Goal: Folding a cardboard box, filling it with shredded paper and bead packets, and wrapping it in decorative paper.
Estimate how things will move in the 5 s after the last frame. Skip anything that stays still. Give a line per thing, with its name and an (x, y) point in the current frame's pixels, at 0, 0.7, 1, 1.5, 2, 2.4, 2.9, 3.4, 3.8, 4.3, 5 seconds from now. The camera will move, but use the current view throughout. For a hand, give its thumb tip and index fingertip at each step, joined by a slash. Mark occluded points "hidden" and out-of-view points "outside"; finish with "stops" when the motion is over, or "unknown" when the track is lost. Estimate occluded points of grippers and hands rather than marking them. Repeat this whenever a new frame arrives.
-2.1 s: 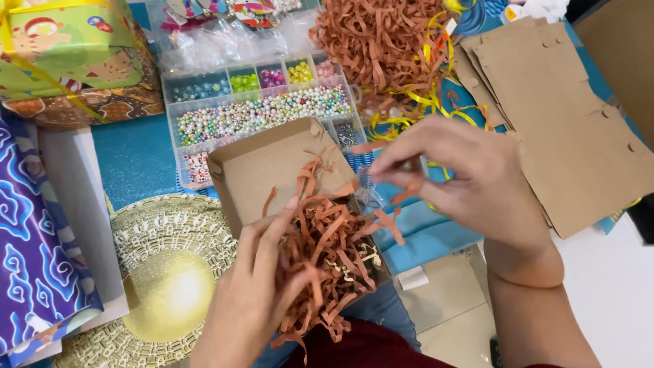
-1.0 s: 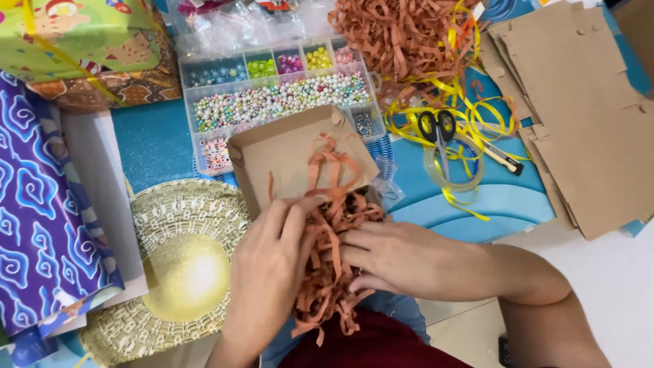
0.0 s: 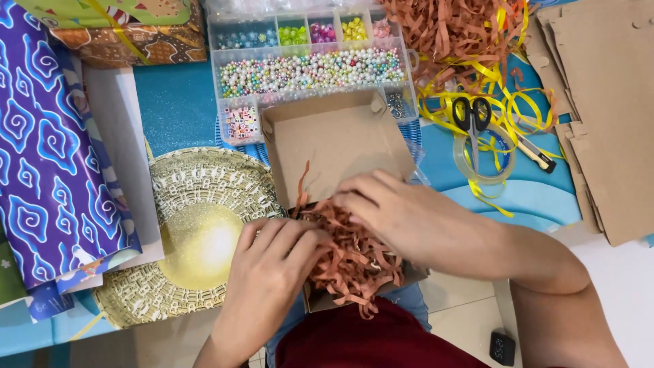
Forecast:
brown cardboard box with hinged lid: (345, 196) (345, 196) (344, 199) (343, 202) (336, 200) (336, 200) (336, 200) (325, 199) (330, 204) stops
bunch of orange-brown shredded paper: (349, 254) (345, 252) (345, 251) (342, 261) (343, 250) (348, 239) (334, 240) (337, 243) (338, 251) (341, 248) (336, 245)
left hand: (321, 252)/(320, 240) (279, 249)/(259, 221) (292, 248)/(272, 213) (291, 246)/(276, 212) (266, 327)/(286, 294) (384, 343)/(345, 288) (308, 337)/(309, 293) (349, 315)/(299, 275) (338, 365)/(314, 280) (346, 355)/(314, 299) (292, 334)/(288, 284)
right hand: (358, 224)/(339, 202) (337, 218)/(313, 175) (326, 261)/(315, 252) (334, 270)/(313, 248) (468, 293)/(413, 276) (360, 290)/(342, 225) (401, 341)/(371, 268) (355, 317)/(368, 272) (378, 356)/(377, 283) (373, 344)/(362, 275) (360, 313)/(348, 275)

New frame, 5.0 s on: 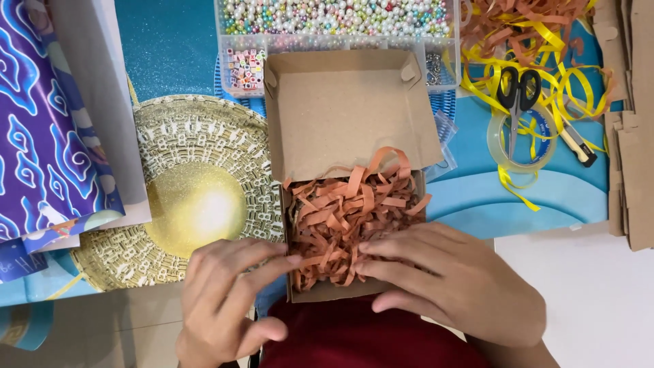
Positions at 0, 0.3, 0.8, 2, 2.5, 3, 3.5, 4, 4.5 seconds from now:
left hand: (294, 323)/(292, 260) (292, 250)/(288, 236) (376, 331)/(345, 251) (320, 331)/(326, 270) (379, 328)/(346, 282) (356, 336)/(345, 256) (355, 238)/(368, 197) (345, 249)/(359, 207) (326, 233)/(341, 200)
right hand: (372, 302)/(364, 259) (331, 306)/(333, 218) (403, 276)/(379, 225) (387, 280)/(363, 252) (362, 254)/(327, 221) (393, 280)/(373, 244) (340, 330)/(369, 256) (355, 343)/(371, 240) (353, 340)/(375, 269)

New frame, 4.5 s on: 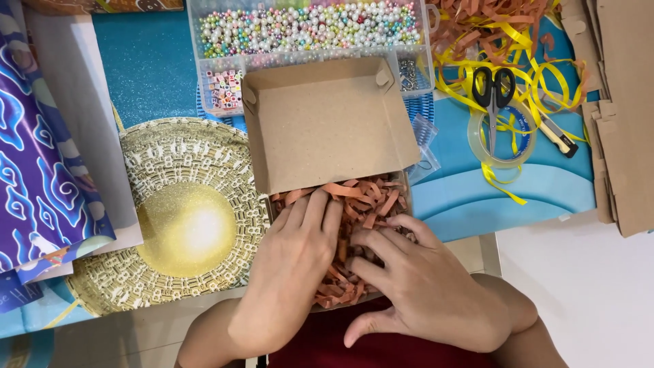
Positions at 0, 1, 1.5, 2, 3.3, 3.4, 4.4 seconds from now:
bunch of orange-brown shredded paper: (345, 233) (343, 235) (341, 237) (332, 238) (330, 235) (330, 231) (325, 246)
left hand: (311, 237)/(323, 204) (379, 324)/(325, 270) (385, 336)/(334, 278) (391, 339)/(340, 288) (286, 280)/(275, 264) (288, 273)/(264, 236) (279, 280)/(257, 230)
right hand: (341, 341)/(360, 269) (325, 261)/(329, 239) (318, 246)/(324, 226) (317, 252)/(311, 233) (400, 308)/(366, 261) (346, 335)/(329, 284) (334, 270)/(309, 230)

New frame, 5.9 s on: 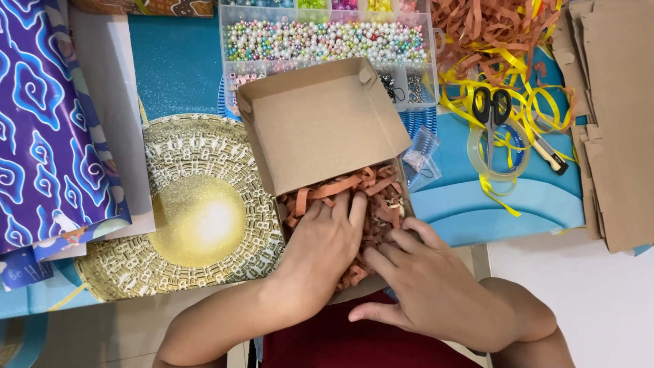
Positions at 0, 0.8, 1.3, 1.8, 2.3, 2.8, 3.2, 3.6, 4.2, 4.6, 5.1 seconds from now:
brown cardboard box with hinged lid: (335, 179) (338, 178) (323, 185) (271, 187) (291, 185) (299, 185) (300, 178) (291, 184) (287, 185) (297, 184) (293, 183)
bunch of orange-brown shredded paper: (347, 223) (342, 231) (307, 234) stops
packet of blue beads: hidden hidden hidden (392, 126) (385, 125) (365, 212) (259, 216) (264, 223) stops
packet of letter beads: hidden hidden hidden (368, 138) (368, 138) hidden hidden hidden (375, 128) (403, 154) (304, 205)
left hand: (331, 232)/(344, 198) (297, 264)/(244, 185) (283, 255)/(248, 185) (232, 265)/(196, 198) (251, 252)/(216, 192) (241, 240)/(224, 192) (236, 237)/(225, 189) (243, 245)/(218, 197) (238, 248)/(210, 198) (244, 245)/(221, 195) (243, 241)/(217, 192)
right hand: (348, 317)/(371, 263) (342, 263)/(327, 218) (393, 258)/(380, 229) (427, 157)/(427, 134) (380, 138)/(394, 121) (383, 211)/(383, 197) (260, 194)/(270, 189) (387, 135)/(387, 123) (368, 132)/(378, 118) (413, 161)/(419, 150) (309, 196)/(318, 193)

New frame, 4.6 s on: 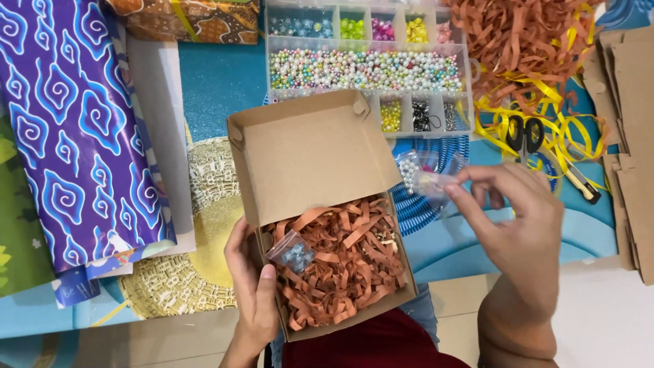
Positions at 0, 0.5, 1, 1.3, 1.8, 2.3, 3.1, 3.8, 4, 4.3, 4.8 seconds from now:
brown cardboard box with hinged lid: (323, 210) (321, 209) (318, 209) (307, 211) (315, 210) (323, 206) (319, 205) (324, 206) stops
packet of letter beads: (431, 184) (331, 231) stops
packet of white pearl beads: (409, 171) (409, 171) (409, 171) (409, 171) (404, 180) (349, 267) (318, 284) stops
packet of bright pink beads: (424, 172) (424, 172) (424, 172) (424, 172) (424, 172) (424, 172) (424, 172) (430, 187) (416, 231) (364, 262) (378, 265)
left hand: (271, 270)/(248, 219) (271, 268)/(245, 217) (270, 269)/(242, 218) (264, 269)/(233, 222) (271, 267)/(241, 217) (270, 262)/(247, 215) (268, 263)/(242, 215) (273, 262)/(249, 215) (272, 260)/(248, 212) stops
right hand: (443, 192)/(449, 183) (339, 224)/(348, 222) (353, 209)/(371, 205) (456, 156)/(460, 149) (408, 168)/(419, 156) (363, 275)/(373, 262) (372, 277)/(368, 262) (423, 181)/(439, 165) (426, 230)/(432, 220) (381, 292)/(373, 286) (449, 199)/(466, 160)

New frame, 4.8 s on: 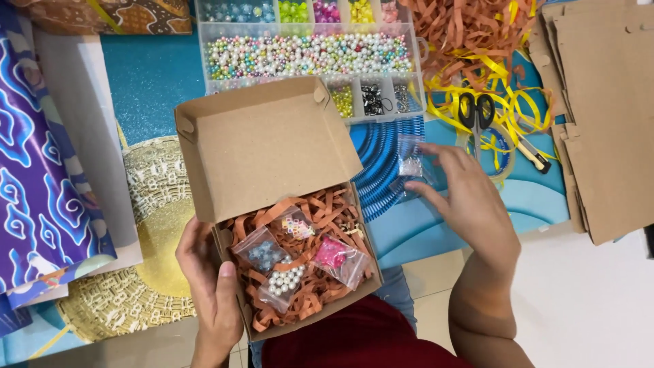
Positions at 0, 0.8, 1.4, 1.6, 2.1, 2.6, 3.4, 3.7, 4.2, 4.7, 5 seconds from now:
brown cardboard box with hinged lid: (282, 203) (283, 205) (285, 207) (284, 209) (285, 205) (325, 201) (336, 212) (351, 254) (335, 246) (340, 239) (335, 232)
packet of small pale pink beads: (410, 162) (372, 230) (335, 223) (346, 224) (346, 224) (346, 224) (346, 224) hidden hidden hidden hidden
clear packet with small metal findings: (411, 187) (411, 187) (411, 187) (411, 187) (414, 187) (326, 256) (332, 256) hidden hidden hidden hidden
left hand: (231, 267)/(198, 219) (231, 266)/(202, 220) (233, 268)/(203, 221) (232, 270)/(202, 222) (236, 266)/(206, 221) (270, 257)/(248, 211) (258, 222)/(249, 185) (254, 240)/(261, 205) (244, 274)/(260, 233) (297, 301)/(281, 271) (294, 287)/(279, 262)
right hand: (406, 188)/(420, 148) (391, 229)/(396, 216) (336, 212)/(345, 183) (404, 181)/(421, 155) (420, 190)/(429, 180) (332, 259)/(330, 245) (416, 181)/(420, 137) (412, 217)/(426, 193) (394, 244)/(388, 227) (389, 272)/(408, 253) (378, 267)/(400, 256)

